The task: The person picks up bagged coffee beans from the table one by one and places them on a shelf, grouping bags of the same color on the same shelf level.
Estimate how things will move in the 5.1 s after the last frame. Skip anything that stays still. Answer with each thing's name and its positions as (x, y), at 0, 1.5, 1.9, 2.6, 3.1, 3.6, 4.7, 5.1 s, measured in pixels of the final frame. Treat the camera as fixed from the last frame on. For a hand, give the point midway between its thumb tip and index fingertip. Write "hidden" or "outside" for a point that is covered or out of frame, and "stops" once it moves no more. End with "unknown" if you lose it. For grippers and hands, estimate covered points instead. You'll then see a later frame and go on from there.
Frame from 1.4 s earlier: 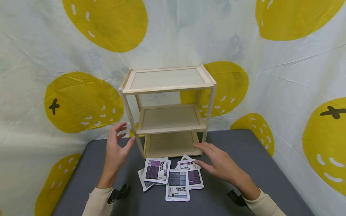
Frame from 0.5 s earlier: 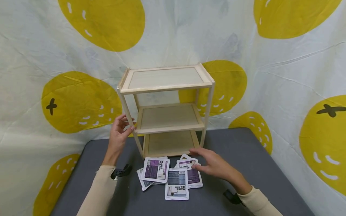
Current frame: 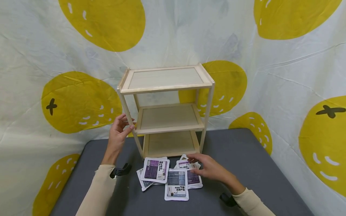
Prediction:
purple and white coffee bag: (190, 174) (190, 174) (189, 174) (191, 169) (193, 164) (195, 159) (194, 159) (191, 158)
right hand: (192, 165) (198, 166) (195, 169) (198, 170) (200, 164) (201, 159) (199, 156) (197, 157)

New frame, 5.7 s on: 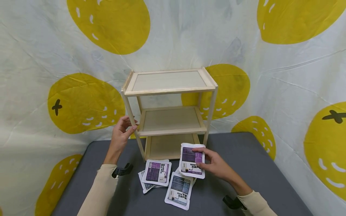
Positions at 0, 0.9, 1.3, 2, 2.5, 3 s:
purple and white coffee bag: (192, 160) (191, 152) (191, 141) (191, 129) (193, 116) (197, 102)
right hand: (197, 159) (198, 149) (199, 139) (201, 126) (203, 113) (208, 99)

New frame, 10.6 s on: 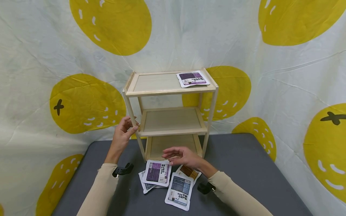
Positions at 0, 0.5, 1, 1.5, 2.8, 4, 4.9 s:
purple and white coffee bag: (157, 173) (157, 173) (157, 173) (161, 174) (172, 177) (172, 171) (173, 165)
right hand: (170, 159) (165, 162) (163, 167) (166, 171) (175, 174) (178, 169) (181, 163)

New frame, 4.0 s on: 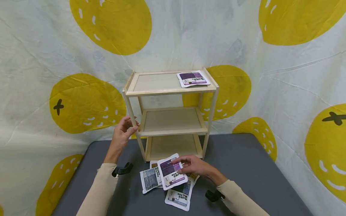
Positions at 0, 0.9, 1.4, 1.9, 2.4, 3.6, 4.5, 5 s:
purple and white coffee bag: (172, 172) (173, 165) (173, 159) (174, 152) (175, 143) (170, 124) (163, 106) (159, 98)
right hand: (178, 169) (181, 163) (182, 157) (183, 149) (185, 140) (183, 120) (176, 104) (172, 95)

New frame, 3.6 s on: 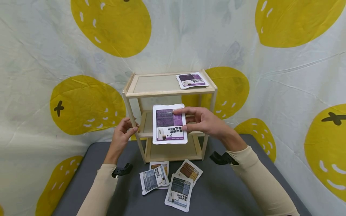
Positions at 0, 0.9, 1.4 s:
purple and white coffee bag: (170, 124) (163, 107) (159, 99)
right hand: (182, 121) (175, 105) (171, 96)

